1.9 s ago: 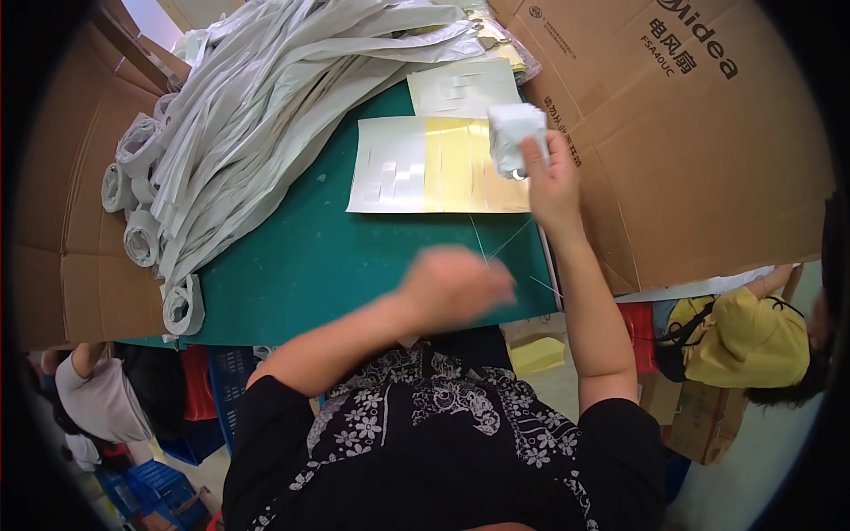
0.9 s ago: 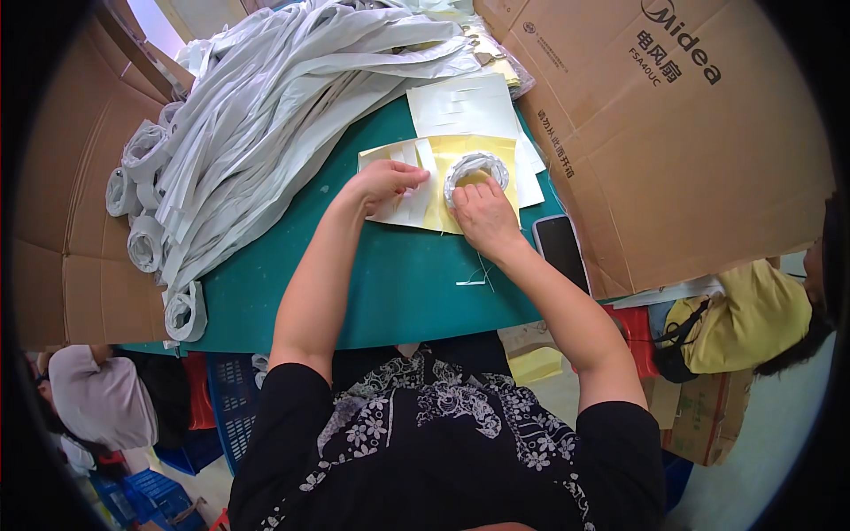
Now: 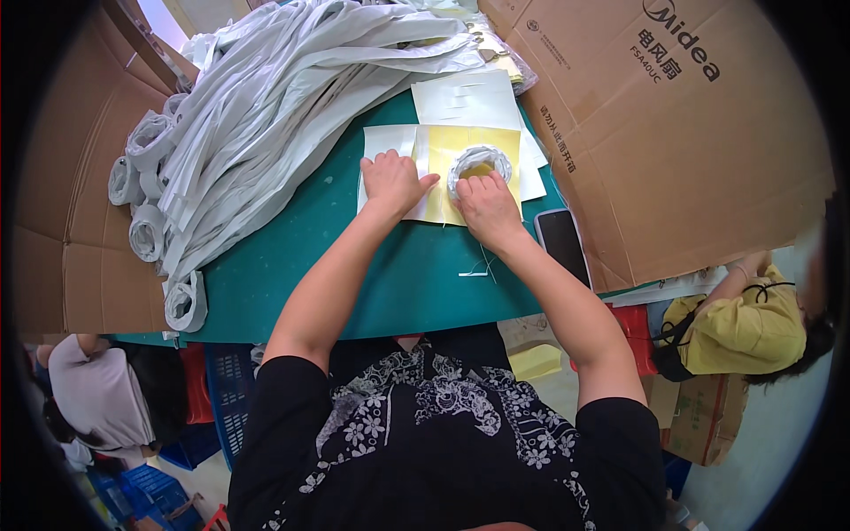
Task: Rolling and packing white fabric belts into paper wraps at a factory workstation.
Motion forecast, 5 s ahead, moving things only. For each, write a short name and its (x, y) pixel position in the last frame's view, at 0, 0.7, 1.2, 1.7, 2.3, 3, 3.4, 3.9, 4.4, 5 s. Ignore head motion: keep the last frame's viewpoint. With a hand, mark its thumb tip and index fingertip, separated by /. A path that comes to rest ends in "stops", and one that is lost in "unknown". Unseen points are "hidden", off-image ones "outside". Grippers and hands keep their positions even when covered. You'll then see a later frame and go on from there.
white fabric belt: (479, 170) (480, 170) (475, 161) (438, 234) (418, 250) (393, 243) (389, 252) (412, 249) (424, 278) (406, 312)
white paper sticker strip: (421, 170) (404, 174) (312, 245) (392, 272) (385, 283) (356, 302) (366, 283) (377, 280) (413, 295) (398, 339)
left hand: (427, 178)/(403, 178) (420, 154)/(416, 161) (354, 216)/(367, 214) (420, 254)/(410, 281) (404, 271)/(402, 289) (382, 282)/(397, 238) (369, 304)/(405, 236) (389, 271)/(378, 243) (416, 298)/(426, 291) (408, 338)/(412, 327)
right hand: (456, 200)/(465, 193) (459, 200)/(467, 193) (468, 190)/(477, 175) (448, 271)/(459, 248) (429, 262)/(434, 259) (399, 290)/(404, 272) (388, 305)/(408, 254) (417, 301)/(418, 281) (426, 284)/(423, 274) (412, 307)/(403, 312)

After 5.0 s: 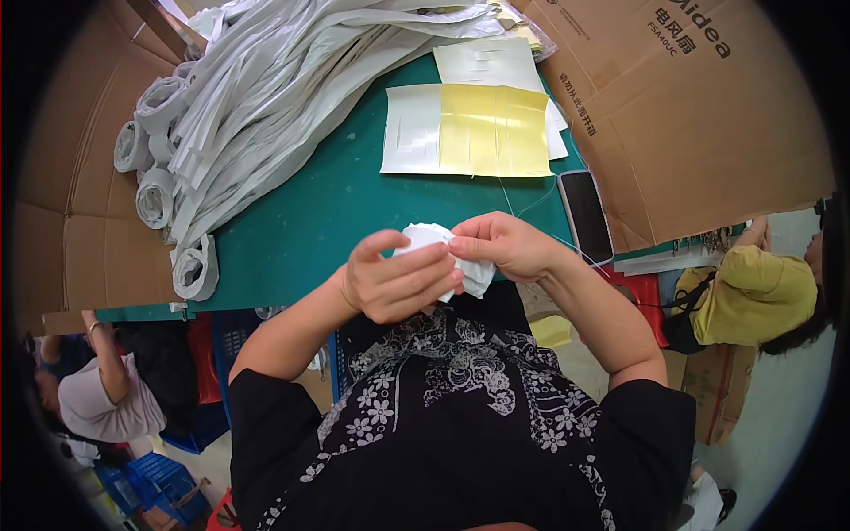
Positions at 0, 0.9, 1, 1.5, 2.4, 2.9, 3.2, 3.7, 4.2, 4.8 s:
white fabric belt: (445, 258) (405, 303) (382, 238) (240, 246) (220, 246) stops
white fabric belt: hidden hidden hidden hidden hidden (347, 119) (413, 132) (408, 159) (384, 187) (375, 162)
white paper sticker strip: (461, 264) (435, 277) (390, 266) (267, 234) hidden hidden hidden hidden hidden hidden
left hand: (448, 284)/(454, 270) (400, 279)/(405, 254) (355, 258)/(326, 220) (267, 267)/(253, 242) (296, 94)/(288, 90) (338, 146)/(332, 151) (413, 92)/(414, 102) (373, 143)/(357, 120) (410, 320)/(420, 302) (384, 364)/(383, 355)
right hand: (451, 253)/(438, 261) (413, 248)/(400, 263) (399, 250)/(390, 235) (335, 250)/(312, 230) (396, 141)/(389, 147) (413, 173)/(397, 181) (409, 172)/(389, 174) (417, 183)/(408, 189) (394, 205)/(378, 214) (379, 187)/(364, 194)

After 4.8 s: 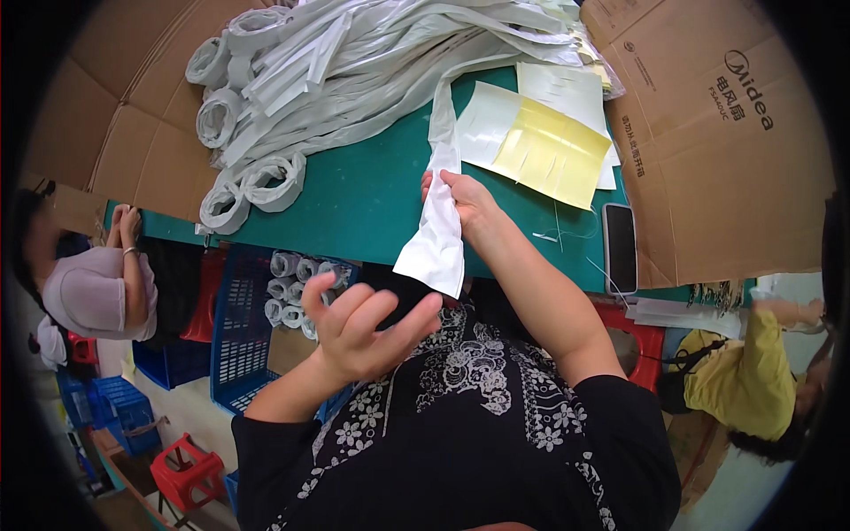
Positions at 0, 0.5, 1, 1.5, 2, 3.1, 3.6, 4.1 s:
white fabric belt: (444, 146) (452, 153) (432, 149) (433, 144) (436, 149) (466, 142) (461, 146) (466, 153)
left hand: (424, 322)/(430, 309) (399, 290)/(413, 276) (398, 251)/(398, 243) (420, 187)/(439, 193) (421, 199)/(418, 206) (456, 233)/(461, 221) (406, 266)/(410, 251) (404, 266)/(404, 255)
right hand: (441, 170)/(426, 172) (458, 162)/(434, 169) (432, 167)/(413, 166) (435, 154)/(417, 157) (438, 168)/(427, 167) (488, 144)/(480, 148) (452, 154)/(457, 156) (454, 160)/(460, 163)

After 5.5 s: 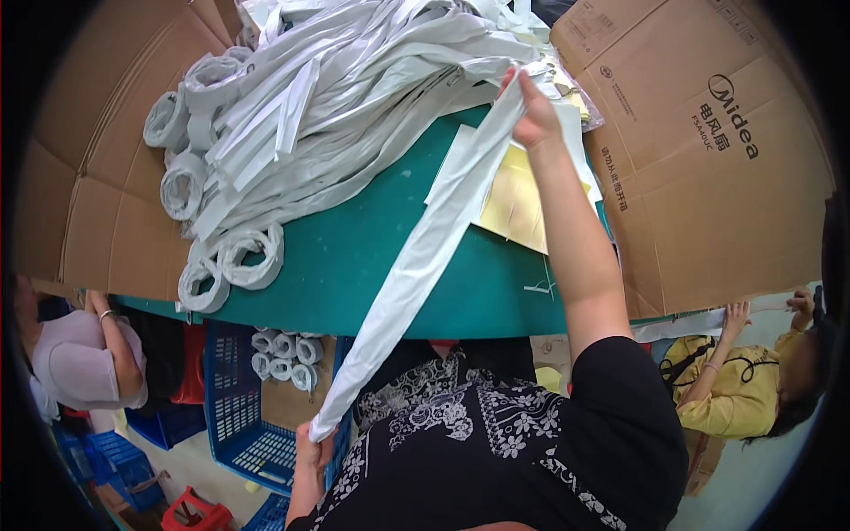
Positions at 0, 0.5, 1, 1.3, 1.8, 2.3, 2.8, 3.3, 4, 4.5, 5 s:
white fabric belt: (441, 219) (517, 134) (482, 159) (487, 185) (482, 195) (507, 218) (502, 227) (495, 243) (517, 248) (504, 228) (498, 232)
left hand: (322, 422)/(329, 417) (345, 362)/(352, 352) (399, 306)/(407, 296) (417, 319)/(427, 310) (432, 338)/(437, 328) (462, 341)/(481, 324) (497, 278)/(493, 288) (458, 250)/(460, 265) (496, 310)/(501, 299) (509, 230)/(509, 247) (493, 235)/(487, 250)
right hand: (525, 70)/(509, 66) outside (589, 11)/(586, 21) (471, 257)/(469, 281) (454, 251)/(441, 259) (479, 259)/(461, 257) (507, 265)/(489, 272) (489, 282)/(480, 283) (516, 281)/(507, 251) (515, 250)/(497, 243) (501, 249)/(488, 245)

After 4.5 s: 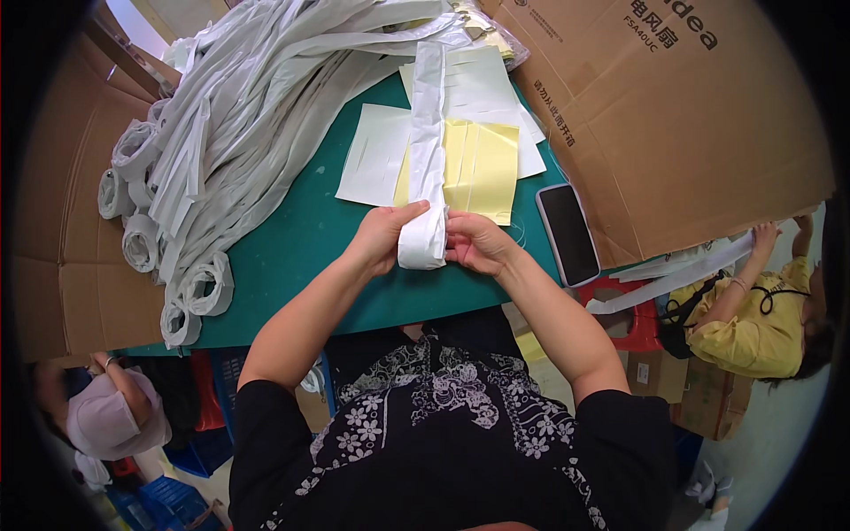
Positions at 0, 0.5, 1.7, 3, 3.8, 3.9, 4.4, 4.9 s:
white fabric belt: (424, 199) (422, 204) (427, 216) (440, 266) (459, 150) (457, 150) (437, 152) (406, 179)
yellow sticker backing sheet: (433, 165) (433, 165) (433, 165) (433, 165) (433, 174) (433, 173) (430, 170) (398, 203)
white paper sticker strip: hidden hidden hidden (394, 159) (409, 142) (406, 144) (357, 118) (382, 191)
left hand: (425, 201)/(435, 218) (414, 210)/(413, 226) (423, 242)/(431, 254) (420, 223)/(452, 233) (410, 163)/(396, 154) (409, 155)/(398, 148) (350, 120)/(359, 124) (378, 194)/(369, 213)
right hand: (441, 220)/(425, 216) (431, 222)/(417, 220) (431, 240)/(403, 204) (448, 297)/(456, 264) (500, 148)/(471, 136) (499, 148)/(470, 137) (476, 146)/(449, 140) (422, 171)/(415, 162)

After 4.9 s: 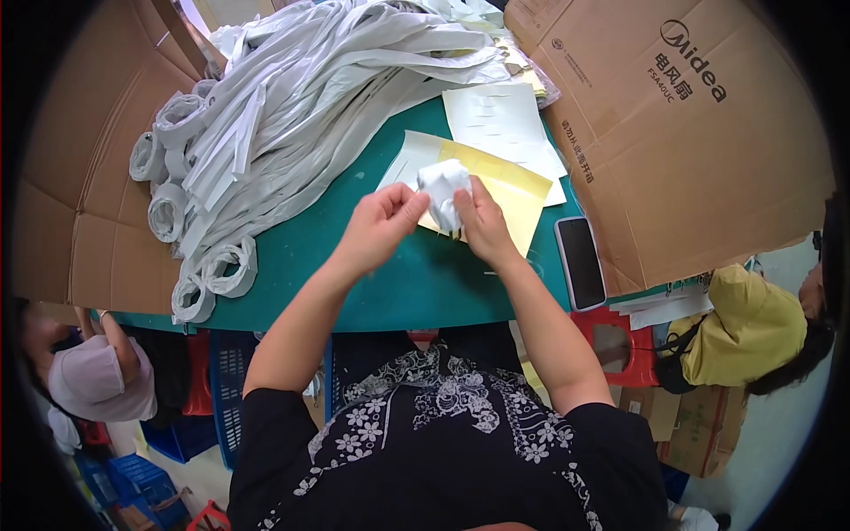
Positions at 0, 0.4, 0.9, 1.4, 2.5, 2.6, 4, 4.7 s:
white fabric belt: (445, 194) (434, 232) (423, 236) (408, 253) (378, 247) (379, 248) (426, 286) (420, 285)
white paper sticker strip: (433, 196) (421, 244) (418, 281) (413, 289) (381, 286) (382, 287) hidden (415, 282)
left hand: (424, 201)/(412, 217) (430, 244)/(407, 258) (412, 270)/(414, 253) (403, 301)/(413, 245) (348, 287)/(393, 259) (351, 283)/(391, 259) (397, 291)/(394, 282) (409, 286)/(418, 236)
right hand: (461, 188)/(453, 180) (441, 241)/(444, 215) (423, 273)/(426, 246) (416, 293)/(430, 249) (384, 296)/(390, 258) (385, 295)/(391, 258) (426, 300)/(412, 230) (431, 312)/(423, 285)

